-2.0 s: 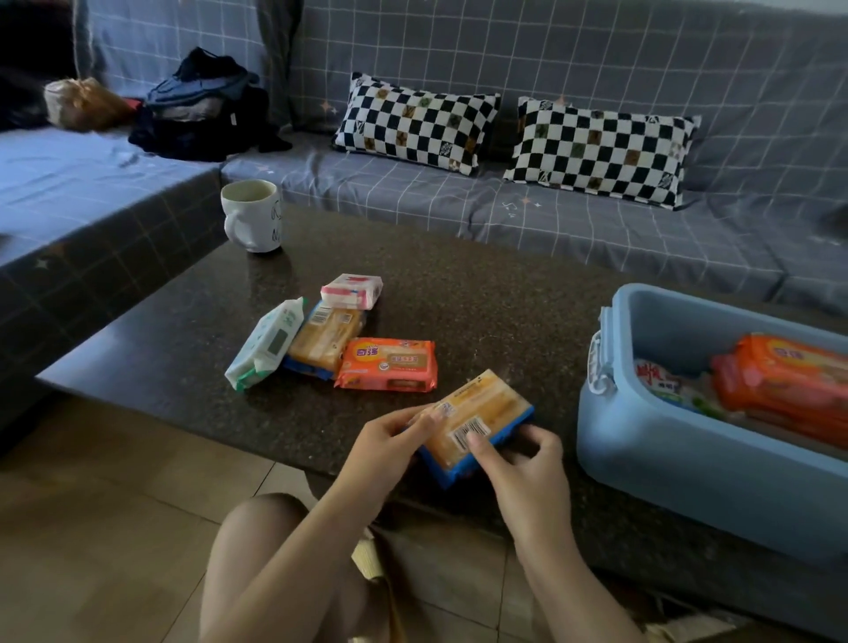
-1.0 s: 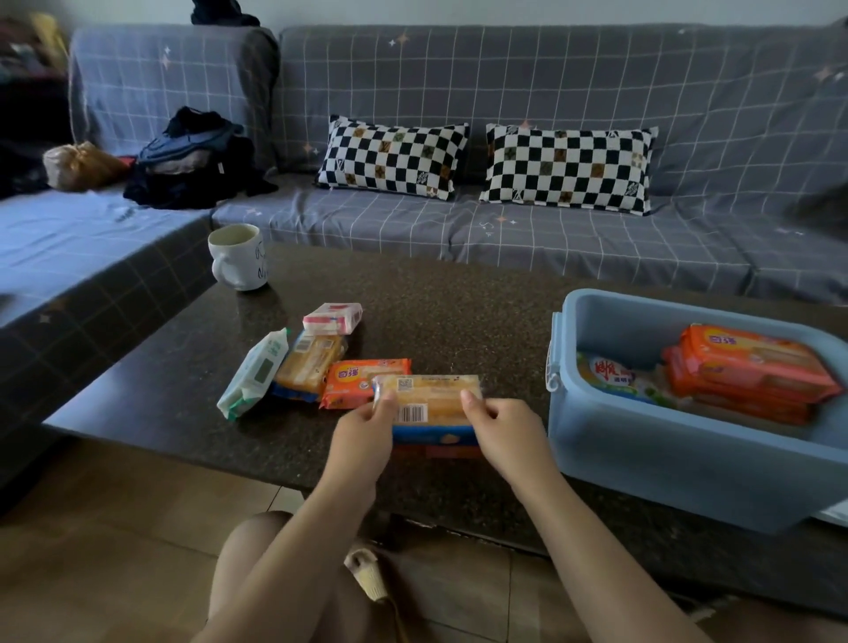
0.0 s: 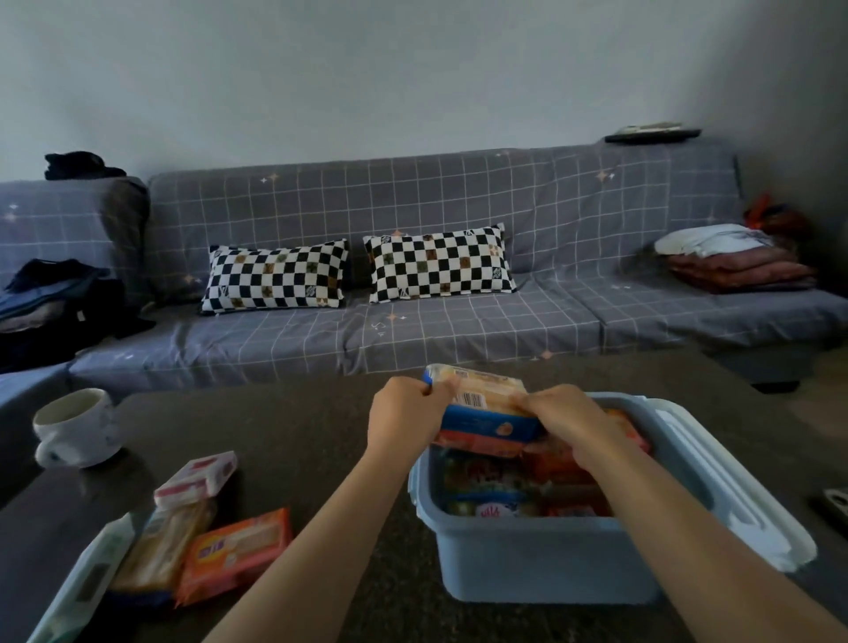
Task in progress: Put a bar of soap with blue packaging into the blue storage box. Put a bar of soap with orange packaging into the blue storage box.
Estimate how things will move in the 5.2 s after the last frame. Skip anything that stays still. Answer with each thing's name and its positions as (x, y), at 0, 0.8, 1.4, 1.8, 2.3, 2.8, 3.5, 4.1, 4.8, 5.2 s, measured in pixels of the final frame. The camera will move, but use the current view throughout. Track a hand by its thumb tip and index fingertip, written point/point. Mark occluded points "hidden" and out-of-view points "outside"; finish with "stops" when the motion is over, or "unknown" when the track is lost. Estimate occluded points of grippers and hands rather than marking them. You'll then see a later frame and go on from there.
stack of blue and orange soap bars: (482, 408) (485, 444) (467, 446) (490, 436) stops
orange soap bar: (236, 554) (236, 554) (236, 554) (236, 554) (228, 554) (250, 563) (179, 530) (236, 551) (330, 431) (471, 410)
blue and yellow soap bar: (162, 552) (162, 552) (162, 552) (162, 552) (162, 552) (162, 552) (162, 552) (218, 530) (315, 494) (468, 464)
left hand: (453, 375)/(443, 416) (462, 416)/(430, 404) (431, 416)/(419, 408) (299, 479)/(300, 466) (202, 567)/(196, 550) (200, 574)/(188, 571) (155, 553)/(129, 578) (167, 565)/(153, 577) (244, 433)/(259, 428) (417, 394)/(432, 411)
right hand: (511, 394)/(517, 412) (520, 414)/(527, 418) (484, 421)/(484, 401) (344, 472)/(341, 447) (268, 546)/(273, 525) (272, 534)/(295, 519) (180, 508)/(186, 490) (230, 522)/(264, 503) (338, 398)/(352, 447) (506, 368)/(504, 421)

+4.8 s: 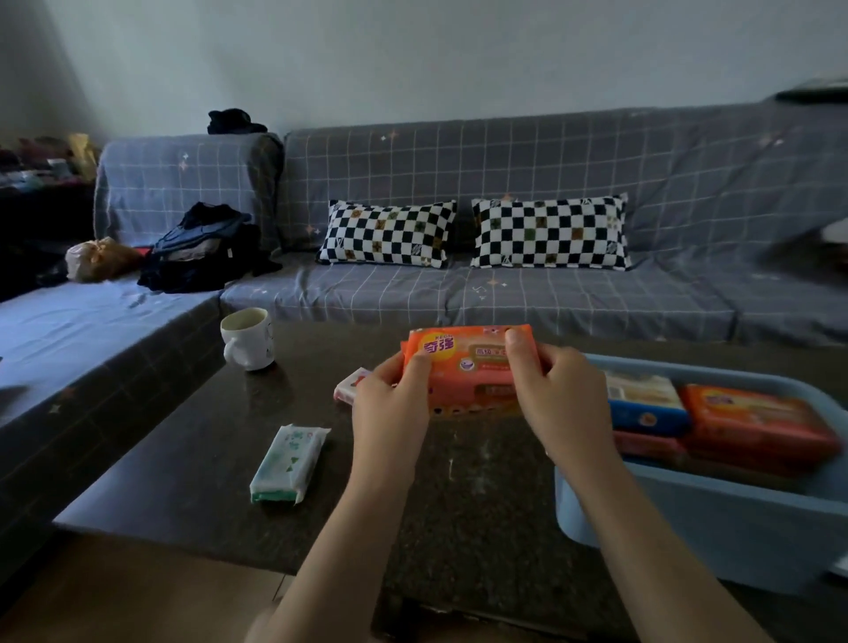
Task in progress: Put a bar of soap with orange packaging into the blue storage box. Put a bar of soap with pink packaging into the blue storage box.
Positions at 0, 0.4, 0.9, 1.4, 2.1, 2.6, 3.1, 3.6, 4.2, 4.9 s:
orange soap bar: (470, 366) (611, 370) (698, 449) (730, 481) (739, 478) (779, 473) stops
blue and yellow soap bar: (473, 411) (623, 412) hidden hidden hidden hidden hidden hidden hidden hidden
pink rose soap bar: (352, 386) (352, 386) (352, 386) (352, 386) (352, 386) (352, 386) (352, 386) (376, 390) (308, 414) (283, 452)
green and white soap bar: (290, 464) (290, 464) (290, 464) (290, 464) (290, 464) (290, 464) (290, 464) (290, 464) (290, 464) (293, 482)
left hand: (423, 347)/(432, 346) (580, 337)/(598, 353) (701, 413)/(678, 418) (744, 460)/(703, 464) (755, 444)/(709, 467) (543, 389)/(558, 395) (381, 393)/(387, 392) (365, 379)/(348, 373) (281, 404)/(273, 400) (268, 460)/(250, 470)
right hand: (513, 327)/(511, 376) (688, 321)/(667, 377) (767, 397)/(772, 418) (791, 443)/(803, 442) (792, 446)/(791, 440) (584, 396)/(577, 376) (421, 406)/(419, 390) (386, 398)/(392, 397) (334, 408)/(339, 405) (311, 421)/(304, 424)

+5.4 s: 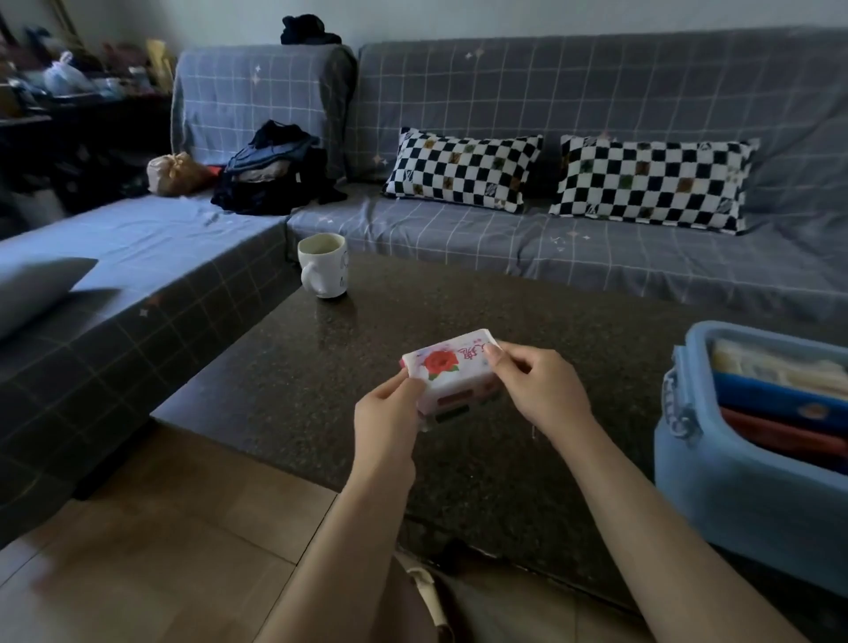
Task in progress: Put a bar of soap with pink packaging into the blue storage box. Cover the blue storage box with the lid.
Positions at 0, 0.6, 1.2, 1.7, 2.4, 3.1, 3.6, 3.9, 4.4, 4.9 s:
pink rose soap bar: (453, 366) (802, 334) (842, 437) (814, 443) (631, 353) stops
green and white soap bar: (458, 407) (781, 395) hidden hidden hidden hidden hidden hidden hidden hidden
blue storage box: (755, 457) (755, 457) (755, 457) (755, 457) (785, 471) (662, 393) (677, 385) (710, 400) stops
left hand: (426, 382)/(421, 365) (731, 325)/(768, 322) (762, 395)/(767, 407) (775, 397)/(727, 377) (717, 377)/(673, 332) (567, 308)/(562, 298) (578, 298)/(556, 290) (822, 380)/(843, 365) outside outside
right hand: (487, 342)/(492, 332) outside outside (847, 435)/outside outside (823, 369)/outside (818, 388)/(839, 357) outside outside outside

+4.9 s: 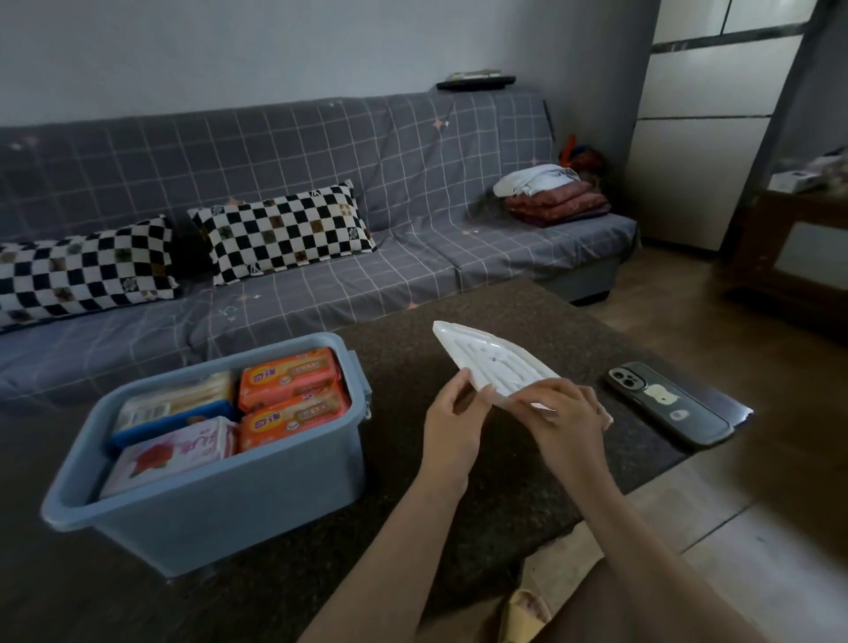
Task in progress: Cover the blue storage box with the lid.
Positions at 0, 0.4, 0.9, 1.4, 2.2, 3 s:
white lid with handle: (514, 371) (424, 304) (205, 359) (198, 380) (237, 412) (226, 413)
left hand: (492, 389)/(467, 368) (428, 310)/(400, 270) (124, 302)/(36, 278) (48, 376)/(17, 340) (102, 420)/(96, 405) (103, 420)/(95, 454)
right hand: (511, 406)/(510, 399) (474, 313)/(470, 304) (347, 267)/(334, 269) (326, 291)/(336, 278) (330, 350)/(342, 327) (331, 345)/(365, 361)

